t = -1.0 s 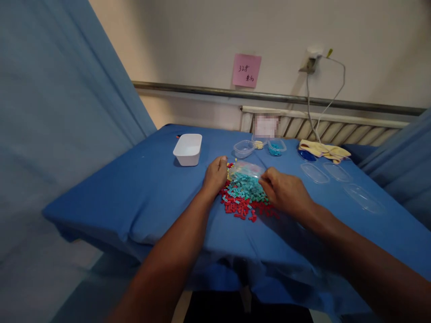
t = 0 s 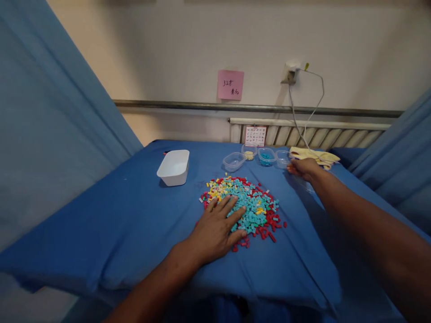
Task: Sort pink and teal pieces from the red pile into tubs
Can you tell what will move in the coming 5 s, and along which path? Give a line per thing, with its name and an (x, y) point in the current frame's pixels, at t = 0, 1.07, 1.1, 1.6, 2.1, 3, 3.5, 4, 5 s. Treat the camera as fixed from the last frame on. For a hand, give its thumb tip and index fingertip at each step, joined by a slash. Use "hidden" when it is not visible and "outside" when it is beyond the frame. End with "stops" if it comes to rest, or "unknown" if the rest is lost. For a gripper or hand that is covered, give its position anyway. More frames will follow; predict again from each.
pile of mixed colored pieces: (242, 206) (240, 210) (240, 210) (246, 214) (240, 210) (248, 203) (244, 199) (237, 195) (241, 206)
left hand: (247, 232)/(248, 209) (231, 216)/(232, 197) (231, 214)/(232, 195) (246, 186)/(248, 178) (227, 200)/(235, 200) (267, 224)/(259, 198) (254, 212)/(249, 210) (249, 212)/(245, 191) (257, 162)/(260, 152)
right hand: (286, 157)/(287, 158) (251, 215)/(243, 200) (250, 213)/(242, 199) (259, 216)/(249, 201) unknown

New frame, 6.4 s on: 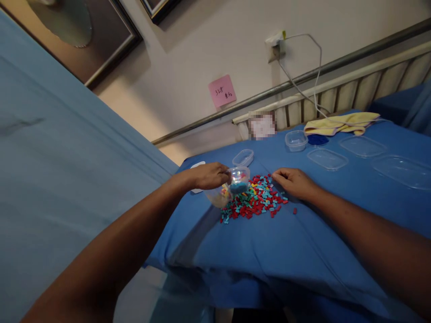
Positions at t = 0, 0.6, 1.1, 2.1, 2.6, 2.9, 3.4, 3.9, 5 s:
clear plastic tub: (238, 180) (238, 177) (240, 177) (277, 131) (280, 147) stops
small clear plastic tub: (218, 195) (220, 190) (222, 189) (252, 154) (264, 142) (259, 144) stops
clear oblong plastic tub: (243, 159) (243, 159) (243, 159) (243, 159) (243, 159) (243, 159) (243, 154) (242, 150) (244, 145)
left hand: (228, 181)/(228, 186) (229, 175)/(228, 179) (230, 173)/(229, 176) (267, 136)/(268, 135) (261, 152)/(262, 137) (255, 159)/(263, 146) (255, 146)/(255, 139) (240, 157)/(241, 150) (306, 138)/(309, 138)
right hand: (272, 176)/(273, 183) (271, 175)/(273, 183) (272, 176)/(274, 183) (270, 174)/(272, 182) (270, 173)/(272, 180) (270, 172)/(271, 179) (270, 173)/(270, 179) (270, 173)/(270, 179) (269, 175)/(268, 176)

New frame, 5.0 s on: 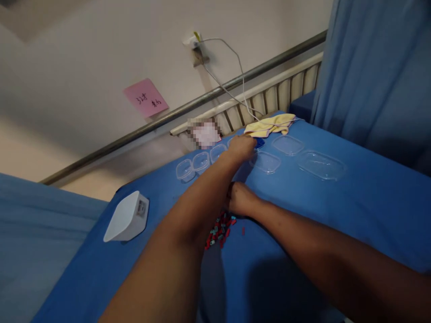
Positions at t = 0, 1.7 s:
left hand: (248, 149)/(252, 148) (276, 167)/(273, 149)

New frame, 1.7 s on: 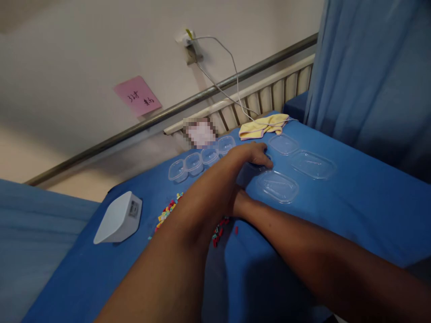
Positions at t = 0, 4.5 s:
clear plastic lid: (256, 169) (259, 153)
clear plastic lid: (284, 144) (260, 151)
large clear plastic lid: (312, 164) (258, 155)

